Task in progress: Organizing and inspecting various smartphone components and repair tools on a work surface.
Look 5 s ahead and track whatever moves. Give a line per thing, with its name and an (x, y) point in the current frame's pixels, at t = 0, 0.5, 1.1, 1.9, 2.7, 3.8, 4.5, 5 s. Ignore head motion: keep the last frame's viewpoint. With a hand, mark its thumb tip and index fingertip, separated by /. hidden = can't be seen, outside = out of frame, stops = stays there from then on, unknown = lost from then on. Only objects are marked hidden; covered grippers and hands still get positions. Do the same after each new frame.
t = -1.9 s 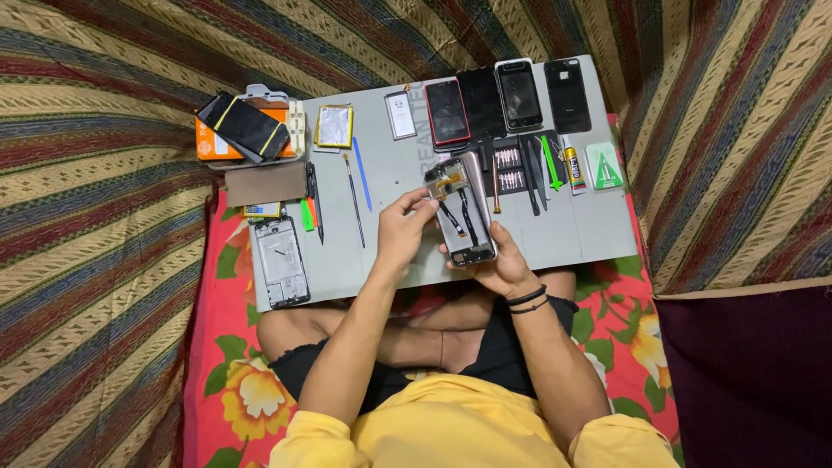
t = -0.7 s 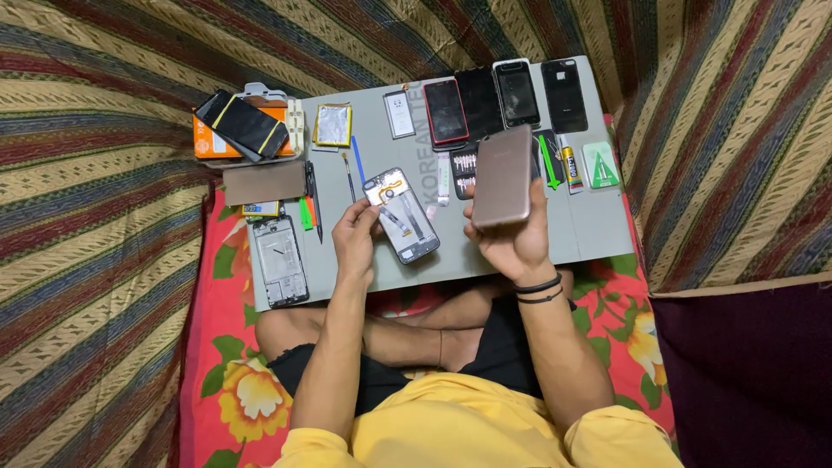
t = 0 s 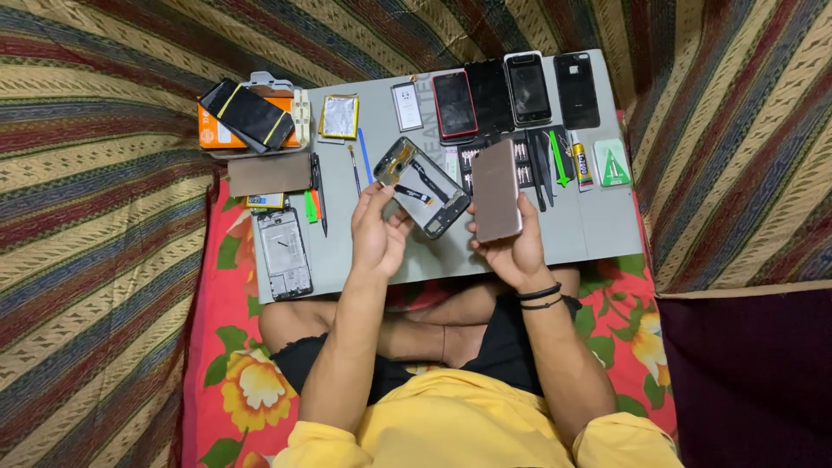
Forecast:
cracked phone screen assembly with flex cables: (422, 187) (428, 185) (435, 180) (435, 186) (448, 195) (408, 200) (431, 207) (454, 212)
rose-gold smartphone with white front: (495, 190) (486, 200) (487, 206) (485, 203) (490, 190) (459, 207) (467, 232) (442, 228)
left hand: (391, 187)/(386, 183) (397, 189)/(393, 192) (393, 187)/(390, 183) (398, 185)/(400, 188) (410, 190)/(406, 176) (374, 203)/(371, 189) (399, 204)/(396, 189) (423, 205)/(420, 190)
right hand: (527, 189)/(481, 195) (511, 199)/(473, 206) (513, 205)/(475, 214) (514, 205)/(474, 209) (513, 203)/(475, 202) (456, 239)/(467, 198) (450, 256)/(457, 224) (505, 213)/(463, 215)

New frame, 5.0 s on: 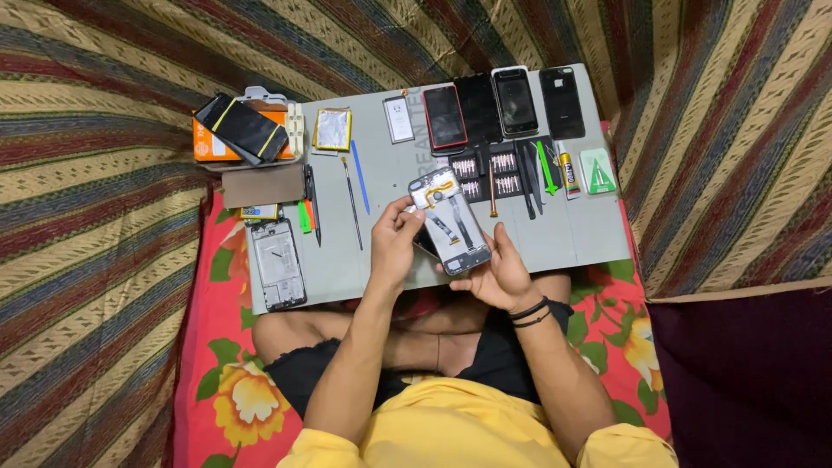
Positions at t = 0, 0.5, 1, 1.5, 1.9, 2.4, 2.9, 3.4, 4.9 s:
cracked phone screen assembly with flex cables: (450, 221) (502, 180) (604, 70) (583, 83) (588, 82) (587, 81) (585, 86) (580, 84) (590, 86)
left hand: (419, 214)/(416, 199) (399, 208)/(393, 192) (351, 228)/(342, 216) stops
right hand: (500, 221)/(459, 224) (538, 192)/(494, 182) (588, 99)/(609, 79) (569, 108)/(589, 89) (574, 104)/(596, 85) (576, 104)/(597, 85) (574, 107)/(596, 88) (569, 106)/(591, 87) (578, 107)/(606, 83)

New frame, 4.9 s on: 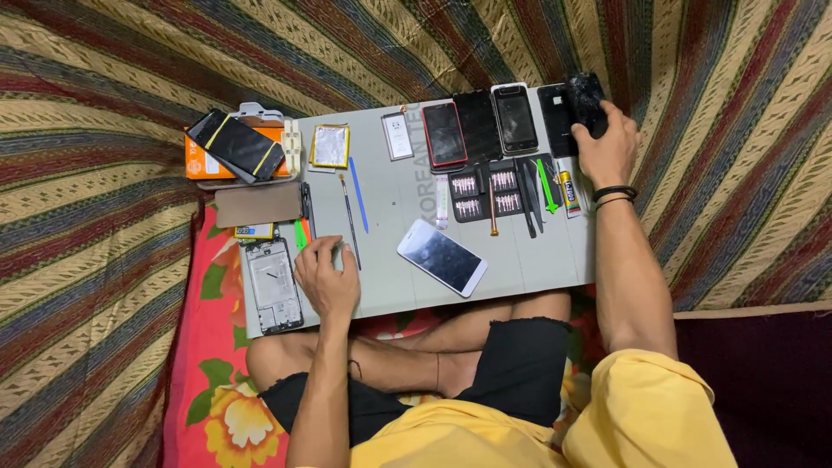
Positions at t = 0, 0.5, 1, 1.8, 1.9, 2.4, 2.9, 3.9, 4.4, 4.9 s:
cracked phone screen assembly with flex cables: (588, 107) (589, 102) (589, 97) (579, 108) (578, 107) (578, 108) (579, 110) (565, 117) stops
right hand: (576, 127)/(603, 104) (575, 121)/(604, 98) (576, 117)/(603, 95) (566, 129)/(591, 107) (567, 128)/(592, 106) (567, 127)/(593, 106) (565, 131)/(591, 110) (552, 139)/(579, 119) (550, 128)/(581, 106) (552, 132)/(578, 110)

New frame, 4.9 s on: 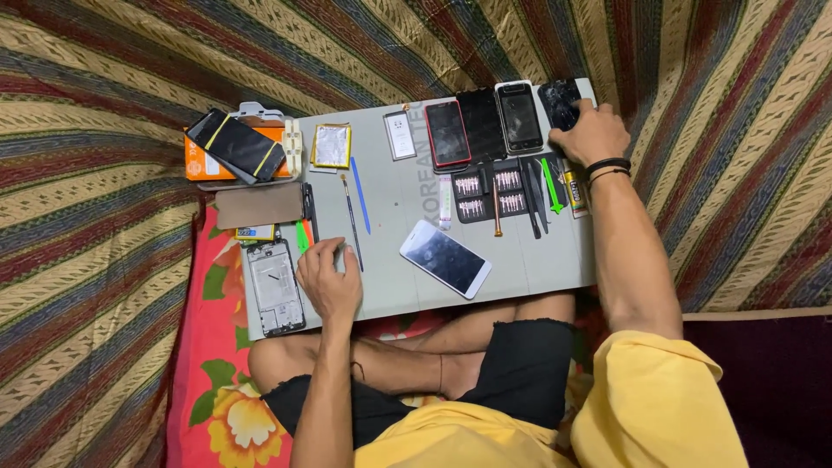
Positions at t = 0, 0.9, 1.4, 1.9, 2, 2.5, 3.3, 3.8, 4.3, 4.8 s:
small black phone with white lettering on its back: (519, 117) (519, 117) (519, 117) (516, 119) (516, 118) (548, 110) (554, 115) (546, 118) stops
right hand: (553, 131)/(580, 109) (558, 131)/(582, 111) (557, 130)/(583, 113) (499, 141)/(528, 115) (502, 141)/(529, 115) (533, 132)/(559, 104) (539, 137)/(566, 111) (533, 141)/(559, 113) (534, 141)/(559, 113) (532, 140)/(553, 118)

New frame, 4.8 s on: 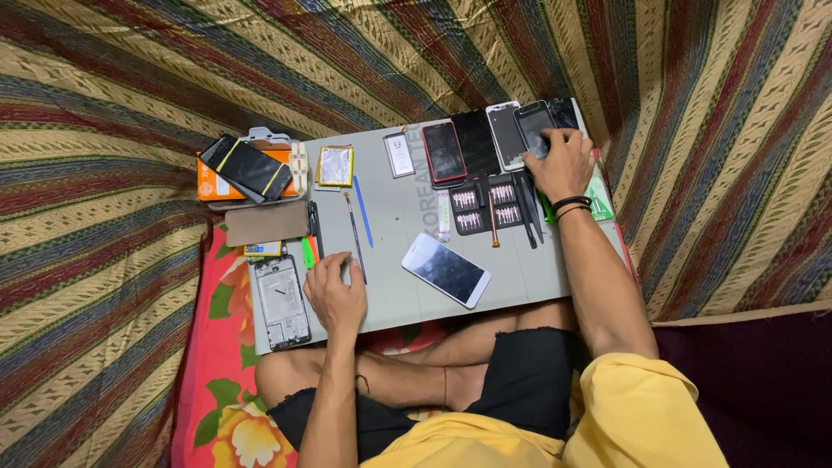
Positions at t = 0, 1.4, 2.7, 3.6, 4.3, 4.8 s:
rose-gold smartphone with white front: (446, 270) (446, 270) (442, 269) (459, 255) (450, 258) (448, 258)
small black phone with white lettering on its back: (538, 133) (538, 123) (510, 138) stops
left hand: (354, 262)/(351, 255) (354, 260)/(351, 254) (354, 263)/(351, 255) (371, 272)/(364, 260) (466, 268)/(418, 214) (460, 265)/(417, 214)
right hand: (526, 155)/(546, 134) (562, 123)/(532, 129) (445, 269)/(448, 242) (455, 286)/(473, 251) (466, 282)/(460, 250) (465, 281)/(459, 251)

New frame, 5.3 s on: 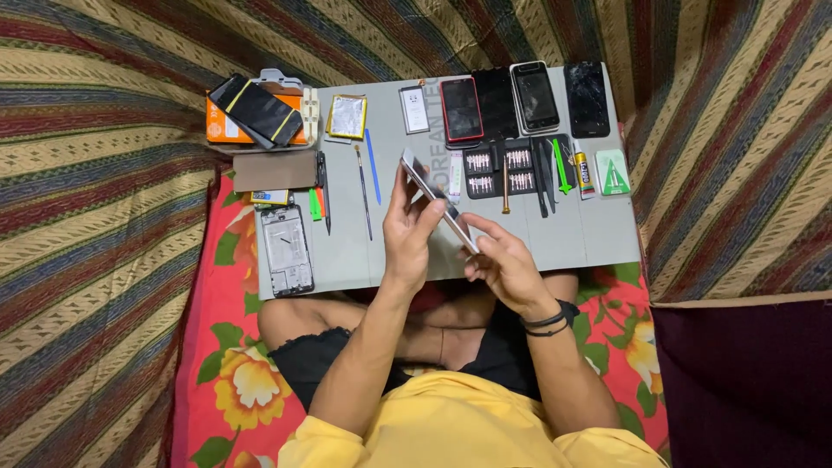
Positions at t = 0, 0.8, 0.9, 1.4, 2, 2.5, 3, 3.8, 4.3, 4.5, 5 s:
rose-gold smartphone with white front: (439, 204) (454, 230) (450, 229) (486, 179) (482, 180) (482, 181) stops
blue plastic spudger: (373, 166) (373, 166) (373, 166) (373, 166) (373, 161) (367, 162) (359, 173) (357, 173) (341, 187) stops
thin black-handled brush: (364, 192) (364, 192) (364, 192) (364, 192) (362, 177) (357, 178) (352, 186) (350, 172) (337, 194) (336, 224) (336, 224)
left hand: (444, 201)/(404, 162) (449, 248)/(443, 224) (447, 244)/(438, 221) (442, 228)/(439, 209) (392, 198)/(391, 197) (376, 193)/(375, 196) (368, 204)/(368, 206) (360, 184)/(362, 185) (347, 214)/(350, 205) (323, 196)/(327, 188) (293, 178)/(299, 165)
right hand: (484, 239)/(469, 217) (468, 257)/(467, 255) (460, 256)/(462, 254) (487, 209)/(486, 206) (484, 209)/(484, 207) (484, 208)/(485, 207) (480, 208)/(483, 207) stops

